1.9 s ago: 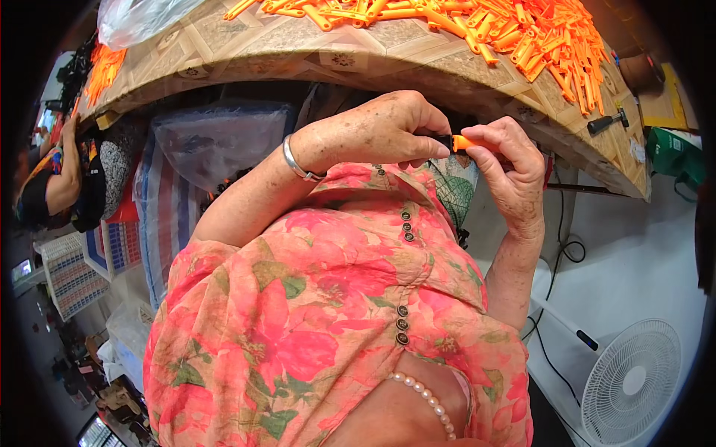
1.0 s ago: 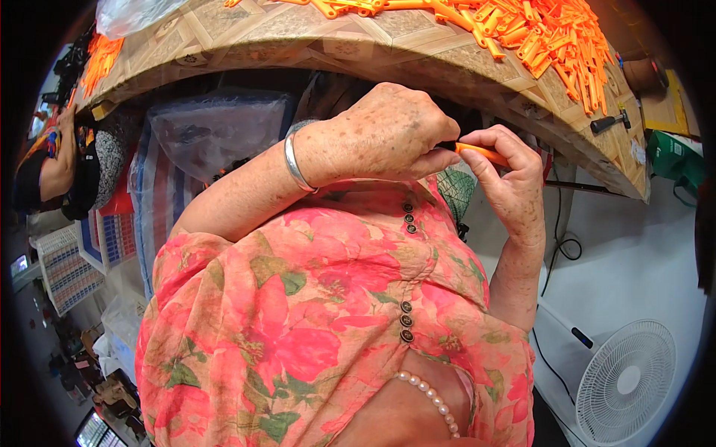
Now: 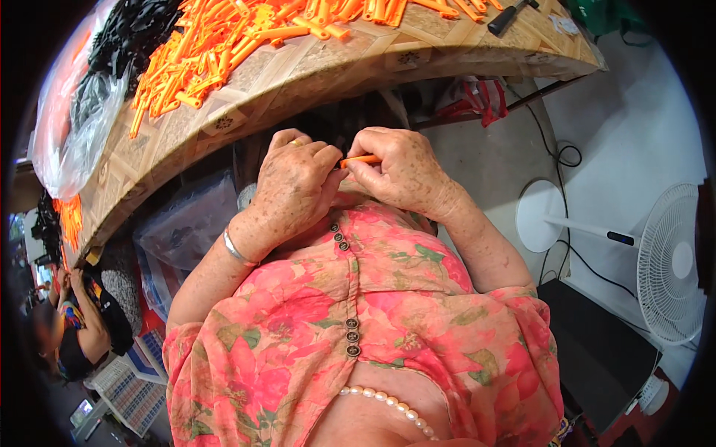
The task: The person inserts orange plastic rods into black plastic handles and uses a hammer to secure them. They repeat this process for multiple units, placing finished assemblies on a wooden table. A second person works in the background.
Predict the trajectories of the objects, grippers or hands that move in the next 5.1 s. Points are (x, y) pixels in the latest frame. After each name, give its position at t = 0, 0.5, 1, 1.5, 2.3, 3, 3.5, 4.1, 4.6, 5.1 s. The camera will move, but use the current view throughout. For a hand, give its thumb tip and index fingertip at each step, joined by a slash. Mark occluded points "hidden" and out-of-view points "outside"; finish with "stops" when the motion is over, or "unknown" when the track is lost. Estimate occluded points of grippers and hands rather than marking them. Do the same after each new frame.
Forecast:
orange plastic rod: (360, 160) (366, 163) (370, 134) (364, 143) (338, 117) (267, 74) (272, 74) (270, 80) (266, 78) (260, 78)
black plastic utensil piece: (338, 164) (342, 166) (334, 147) (333, 156) (299, 148) (277, 143) (279, 137) (278, 139) (268, 145) (256, 139)
small black-handled hammer: (510, 15) (510, 15) (510, 15) (510, 15) (510, 15) (533, 27) (326, 77) (311, 89) (303, 95) (299, 67)
left hand: (338, 172)/(335, 165) (341, 178)/(336, 166) (339, 165)/(333, 140) (339, 177)/(335, 160) (326, 142)/(321, 138) (271, 94)/(287, 104) (276, 89)/(292, 102) (274, 102)/(289, 104) (265, 105)/(278, 109) (255, 103)/(268, 110)
right hand: (355, 163)/(365, 159) (355, 165)/(365, 163) (360, 137)/(360, 136) (347, 160)/(344, 144) (342, 111)/(338, 100) (516, 16)/(523, 19) (368, 116)/(335, 73) (351, 117)/(315, 86) (335, 121)/(309, 86) (330, 107)/(305, 69)

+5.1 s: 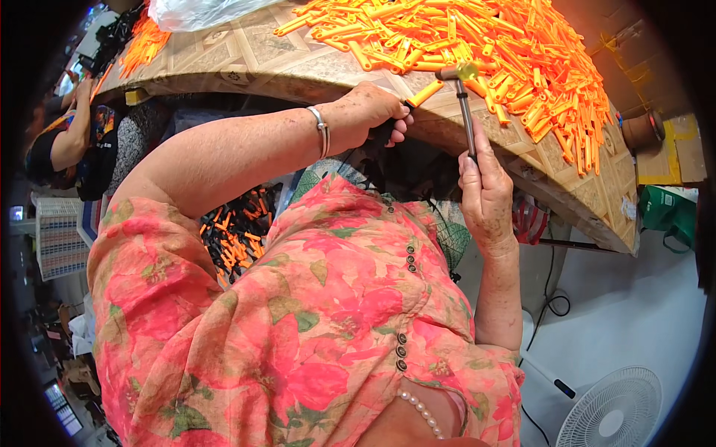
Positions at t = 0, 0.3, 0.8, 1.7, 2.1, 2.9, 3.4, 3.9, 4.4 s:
black plastic utensil piece: (383, 133) (383, 132) (382, 134) (383, 135) (379, 135) (380, 139) (377, 140) (382, 129) (404, 106)
small black-handled hammer: (467, 117) (441, 122) (448, 119) (471, 116) (438, 126) (442, 118) (423, 124) (484, 96) (614, 165)
right hand: (464, 162)/(470, 122) (452, 160)/(454, 117) (453, 163)/(460, 117) (467, 167)/(484, 119) (449, 172)/(453, 124) (452, 161)/(457, 114) (443, 167)/(441, 120) (473, 124)/(487, 90) (601, 184)/(616, 166)

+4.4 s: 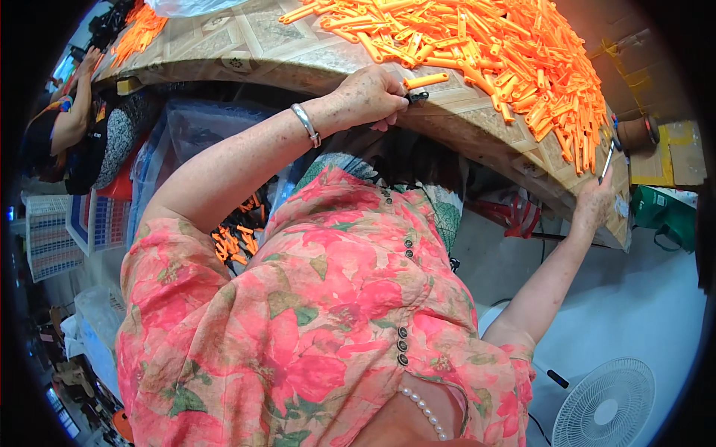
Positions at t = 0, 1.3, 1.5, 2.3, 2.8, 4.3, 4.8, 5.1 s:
orange plastic rod: (425, 80) (442, 120) (447, 143) (463, 167) (463, 166) (452, 148) (455, 149) (463, 140)
black plastic utensil piece: (409, 99) (403, 116) (423, 137) (434, 159) (433, 163) (434, 145) (430, 143) (426, 141)
small black-handled hammer: (607, 163) (584, 183) stops
left hand: (405, 103)/(401, 113) (397, 121)/(406, 126) (422, 139)/(428, 142) (424, 160)/(428, 158) (423, 162)/(428, 158) (437, 155)/(430, 143) (440, 159)/(427, 149) (430, 154)/(418, 146)
right hand: (595, 180)/(610, 164) (439, 122)/(438, 111) (448, 147)/(445, 134) (453, 169)/(453, 147) (453, 169)/(453, 147) (452, 151)/(455, 148) (456, 147)/(466, 152) (501, 148)/(509, 126)

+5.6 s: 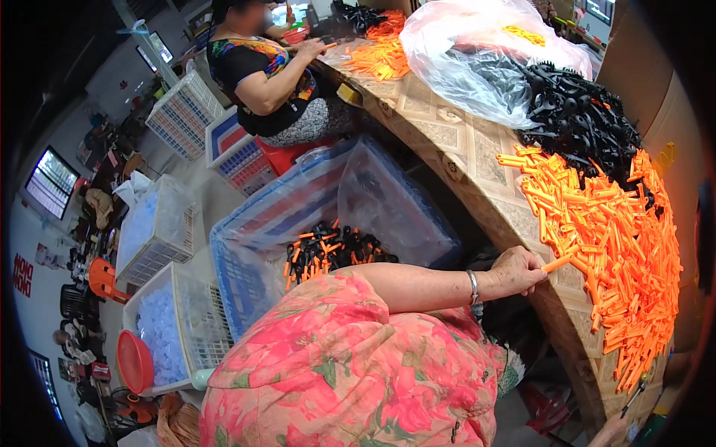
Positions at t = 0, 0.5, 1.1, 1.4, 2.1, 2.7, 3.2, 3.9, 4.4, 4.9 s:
orange plastic rod: (557, 264) (538, 259) (516, 254) (505, 227) (569, 306) (571, 327) (576, 323) (566, 321) stops
black plastic utensil piece: hidden hidden hidden hidden (541, 311) (540, 336) (544, 324) (514, 320) stops
small black-handled hammer: (630, 402) (568, 223) (375, 108) (347, 59) stops
left hand: (545, 272)/(539, 282) (539, 280)/(532, 292) (474, 294)/(484, 278) (477, 264)/(482, 255) (544, 319)/(548, 320) (552, 330)/(546, 337) (542, 333)/(545, 332) (260, 438)/(122, 359) outside outside
right hand: (625, 408)/(631, 404) (555, 258)/(554, 232) (376, 134)/(378, 120) (359, 137)/(361, 116) (558, 309)/(556, 302) (559, 326)/(556, 325) (566, 322)/(563, 322) (559, 321)/(557, 318) stops

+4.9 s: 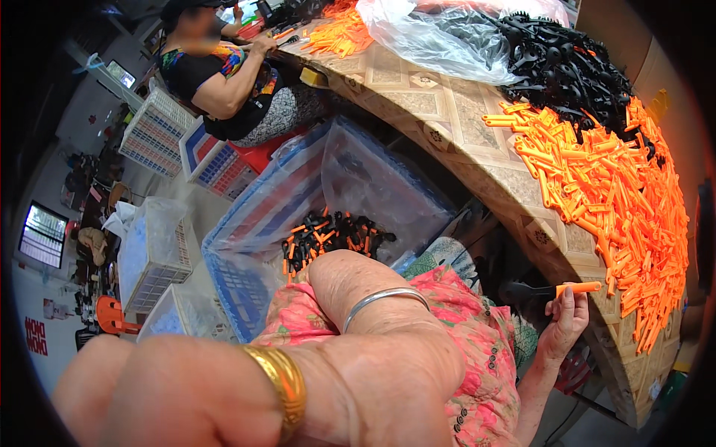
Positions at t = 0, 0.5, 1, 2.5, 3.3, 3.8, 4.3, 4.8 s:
orange plastic rod: (578, 288) (575, 286) (577, 288) (535, 194) (481, 137) (390, 105) (403, 125) (387, 132)
black plastic utensil piece: (522, 292) (520, 290) (520, 292) (501, 248) (453, 183) (398, 161) (406, 183) (399, 188)
small black-handled hammer: (293, 42) (293, 42) (293, 42) (293, 42) (293, 42) (293, 42) (405, 79) (414, 92)
right hand: (569, 288)/(566, 287) (567, 285)/(564, 284) (567, 288)/(563, 287) (561, 220)/(566, 207) (584, 227)/(597, 219) (471, 153)/(471, 127) (442, 116)/(439, 94) (433, 105)/(454, 101)

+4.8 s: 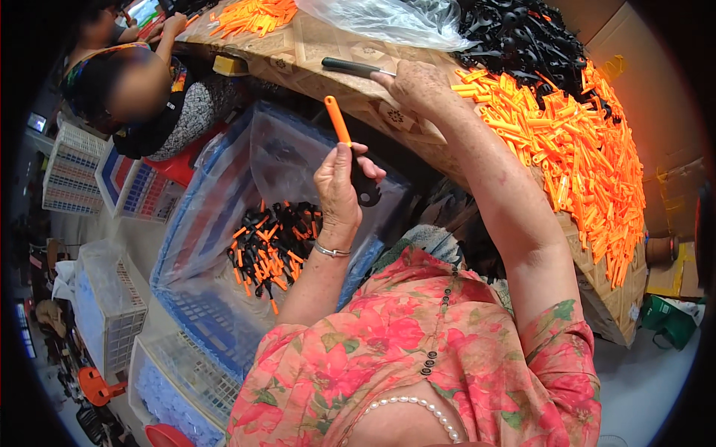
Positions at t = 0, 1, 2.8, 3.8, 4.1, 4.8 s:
orange plastic rod: (338, 121) (553, 211) (541, 212) (549, 207) (549, 205) (543, 205)
black plastic utensil piece: (364, 184) (515, 260) (504, 236) (501, 234) stops
small black-handled hammer: (371, 70) (607, 274) (563, 253) (555, 251) (553, 249) (614, 242)
left hand: (340, 144)/(363, 149) (541, 225)/(539, 243) (529, 221)/(524, 232) stops
right hand: (381, 78)/(400, 70) (601, 266)/(595, 246) (551, 263)/(560, 234) (549, 265)/(556, 236) (548, 262)/(555, 233) (607, 247)/(617, 232)

